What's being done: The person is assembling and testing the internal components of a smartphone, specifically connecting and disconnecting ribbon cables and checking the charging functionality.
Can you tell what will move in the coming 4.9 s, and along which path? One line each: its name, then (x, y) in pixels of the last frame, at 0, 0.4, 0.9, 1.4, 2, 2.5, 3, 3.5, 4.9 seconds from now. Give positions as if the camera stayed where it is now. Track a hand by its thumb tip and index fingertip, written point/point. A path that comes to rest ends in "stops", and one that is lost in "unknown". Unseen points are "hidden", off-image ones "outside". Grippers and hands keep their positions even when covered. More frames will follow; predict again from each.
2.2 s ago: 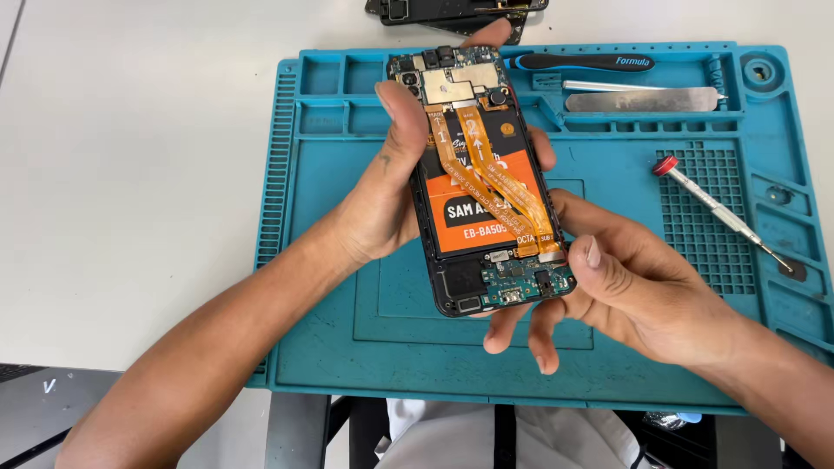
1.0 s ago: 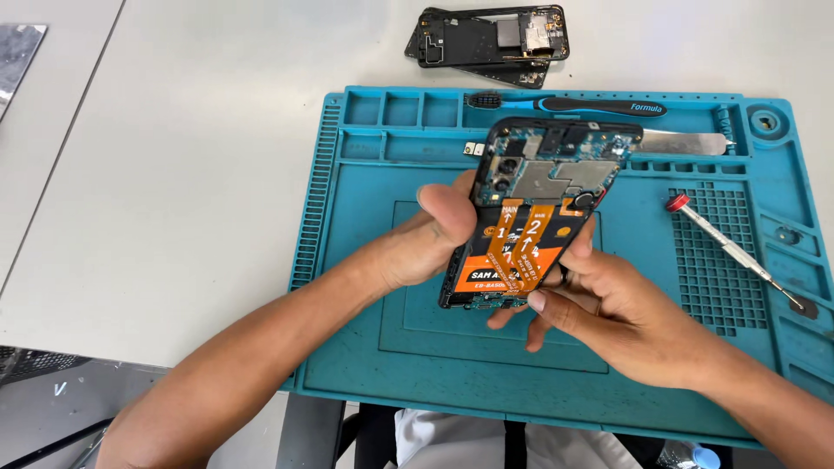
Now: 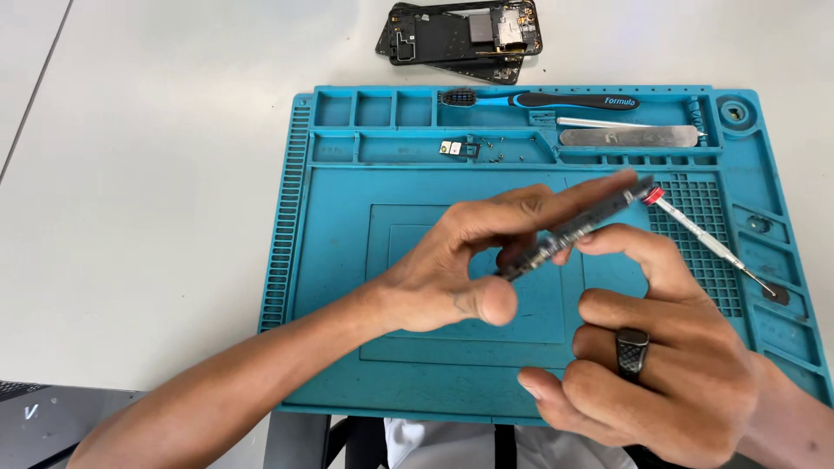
opened smartphone with orange battery: (573, 231) (581, 225) (566, 236) (553, 250) (529, 248) (478, 205) (483, 219) (483, 214) (507, 249)
orange ribbon cable marked 2: (506, 201) (506, 201) (506, 201) (506, 201) (538, 283) (518, 237) (501, 220) (508, 211) hidden
left hand: (493, 302)/(618, 184) (509, 304)/(623, 172) (529, 289)/(616, 176) (503, 251)/(589, 265) (509, 245)/(588, 205) (419, 123)/(537, 175) (447, 130)/(532, 164) (446, 127)/(528, 199) (480, 250)/(597, 145)
right hand: (525, 382)/(600, 405) (522, 393)/(606, 419) (542, 376)/(634, 390) (546, 356)/(622, 375) (526, 338)/(555, 239) (584, 308)/(619, 250) (562, 292)/(555, 270) (556, 269)/(558, 261) (568, 322)/(548, 302)

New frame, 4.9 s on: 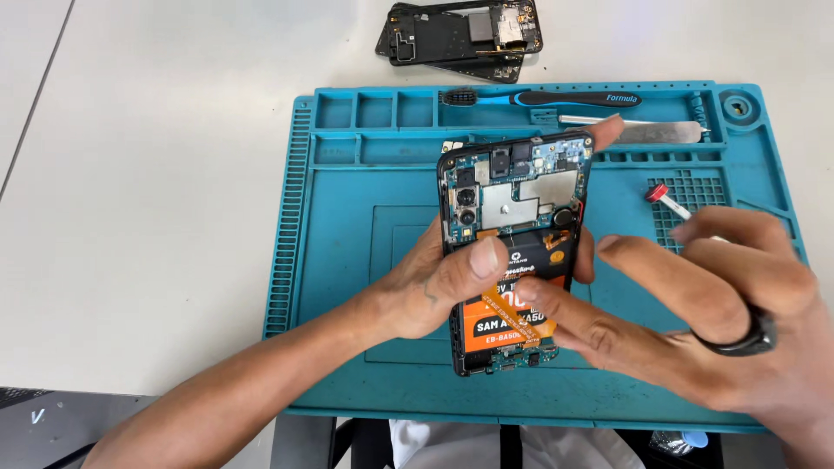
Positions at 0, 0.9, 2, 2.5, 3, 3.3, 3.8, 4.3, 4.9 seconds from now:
opened smartphone with orange battery: (512, 250) (519, 256) (512, 213) (505, 205) (505, 203) (505, 202) (505, 202) (505, 204) (497, 209)
left hand: (486, 252)/(600, 145) (496, 282)/(620, 196) (459, 157)/(532, 171) (458, 141)/(535, 169) (458, 137)/(538, 174) (458, 135)/(531, 175) (454, 134)/(532, 177) (455, 136)/(536, 181) (448, 138)/(544, 194)
right hand: (572, 321)/(553, 301) (575, 304)/(566, 305) (566, 272)/(590, 192) (523, 249)/(556, 204) (520, 249)/(552, 200) (535, 245)/(557, 201) (534, 260)/(552, 202) (528, 262)/(552, 200) (530, 244)/(543, 200)

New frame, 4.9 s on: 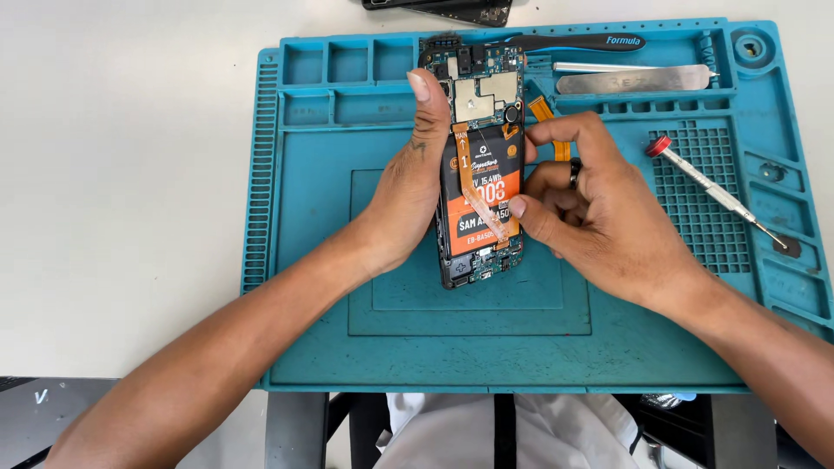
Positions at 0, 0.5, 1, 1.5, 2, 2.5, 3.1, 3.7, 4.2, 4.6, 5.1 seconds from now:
opened smartphone with orange battery: (478, 164) (478, 167) (486, 166) (472, 145) (505, 193) (501, 177) (500, 169) (474, 154) (468, 139) stops
left hand: (415, 78)/(530, 145) (420, 81)/(526, 141) (419, 87)/(496, 79) (453, 197)/(505, 33) (513, 292)/(536, 98) (495, 254)/(540, 78) (480, 209)/(522, 62) (445, 132)/(492, 40) (516, 129)/(501, 36) (503, 157)/(495, 42) (497, 178)/(505, 45)
right hand: (516, 202)/(530, 153) (515, 208)/(530, 149) (517, 220)/(543, 158) (567, 186)/(643, 150) (540, 219)/(632, 231) (542, 202)/(618, 199) (559, 187)/(557, 179) (553, 209)/(540, 186) (579, 172)/(604, 147) (570, 177)/(579, 157) (566, 183)/(569, 162)

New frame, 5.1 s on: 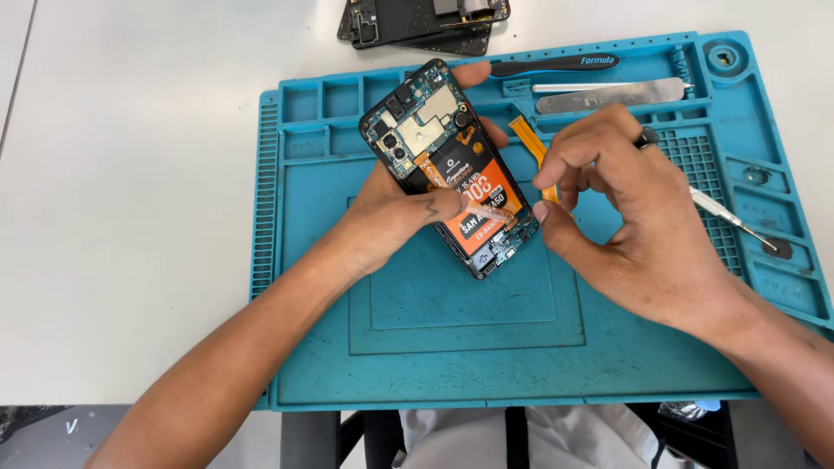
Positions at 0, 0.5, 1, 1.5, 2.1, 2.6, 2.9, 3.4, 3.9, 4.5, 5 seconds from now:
opened smartphone with orange battery: (451, 169) (446, 172) (448, 172) (446, 176) (462, 273) (481, 306) (480, 307) (375, 155) (447, 201) (472, 242) (474, 242)
orange ribbon cable marked 2: (537, 152) (537, 152) (537, 152) (537, 152) (537, 152) (537, 152) (537, 152) (537, 152) (538, 154) (581, 150) (595, 138)
left hand: (474, 202)/(477, 80) (462, 213)/(467, 77) (468, 218)/(478, 84) (467, 219)/(481, 84) (500, 294)/(552, 224) (497, 328)/(538, 318) (494, 337)/(533, 330) (395, 129)/(413, 47) (445, 179)/(476, 74) (411, 267)/(457, 167) (410, 267)/(462, 170)
right hand: (544, 202)/(542, 184) (500, 228)/(510, 198) (512, 222)/(515, 195) (508, 228)/(508, 208) (542, 248)/(563, 180) (522, 263)/(531, 232) (525, 267)/(533, 236) (554, 195)/(564, 167) (577, 203)/(562, 168) (645, 126)/(694, 90) (650, 123)/(715, 86)

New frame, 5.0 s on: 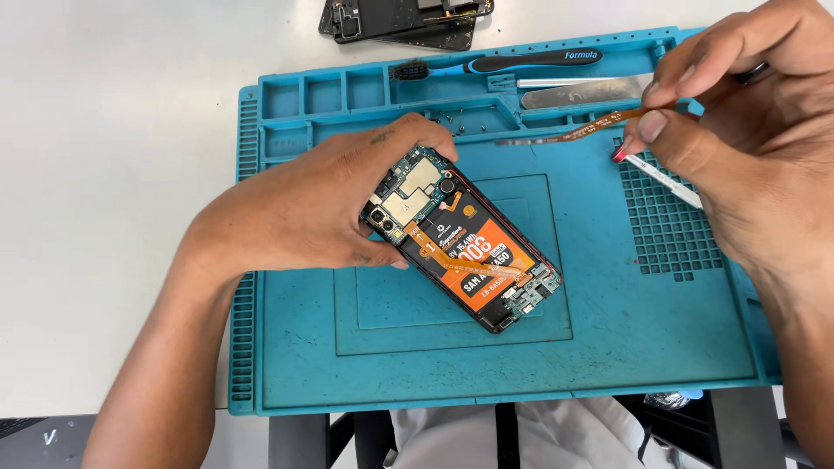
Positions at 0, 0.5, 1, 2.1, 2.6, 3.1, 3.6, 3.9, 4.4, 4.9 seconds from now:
opened smartphone with orange battery: (461, 240) (470, 259) (473, 270) stops
orange ribbon cable marked 2: (580, 132) (662, 216) (581, 211) (506, 215) (504, 231) (512, 235) hidden hidden hidden (510, 250)
left hand: (396, 266)/(448, 167) (410, 307)/(418, 192) (491, 324)/(536, 186) (496, 200)/(458, 233) (488, 199)/(457, 243) (510, 220)/(463, 255) (530, 268)/(528, 225) (529, 273)/(522, 243) (532, 286)/(524, 247) (542, 296)/(536, 267)
right hand: (633, 119)/(696, 81) (634, 136)/(700, 64) (628, 151)/(684, 130) (578, 223)/(573, 166) (568, 237)/(576, 209) (567, 235)/(580, 209) (600, 267)/(615, 236) (604, 259)/(614, 235) (601, 256)/(610, 230) (586, 248)/(601, 225)

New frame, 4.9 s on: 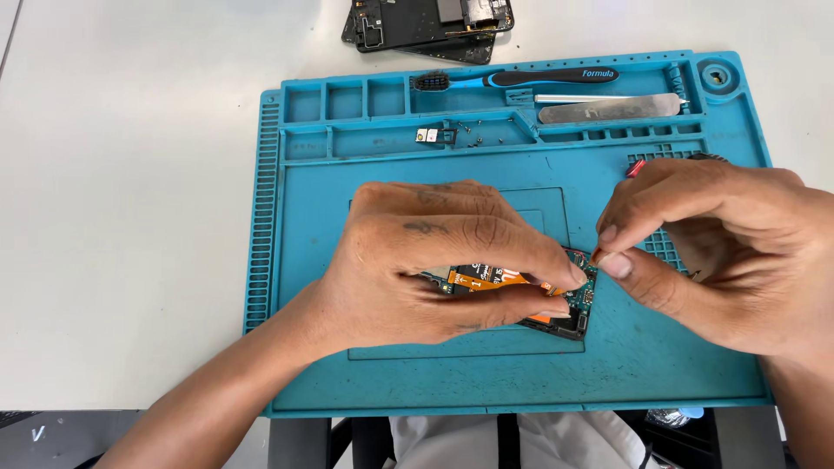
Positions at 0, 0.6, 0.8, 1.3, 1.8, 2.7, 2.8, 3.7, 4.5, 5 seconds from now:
opened smartphone with orange battery: (502, 280) (502, 280) (502, 280) (502, 280) (502, 280) (481, 277) (481, 275) (453, 268) stops
orange ribbon cable marked 2: (593, 261) (566, 255) (612, 298) (534, 194) (534, 221) (480, 256) (476, 255) (457, 258) stops
left hand: (568, 307)/(566, 278) (562, 289)/(553, 241) (545, 221)/(511, 229) (535, 210)/(495, 241) (531, 209)/(483, 242) (431, 317)/(453, 223) (433, 320)/(455, 221) (428, 320)/(446, 265) (430, 316)/(448, 264) (430, 313)/(445, 263)
right hand: (604, 261)/(621, 240) (588, 263)/(594, 236) (613, 276)/(571, 233) (538, 264)/(559, 221) (544, 246)/(543, 222) (498, 265)/(504, 267) (498, 269)/(513, 273) (474, 273)/(465, 260) (474, 270)/(466, 260) (479, 269)/(474, 261)

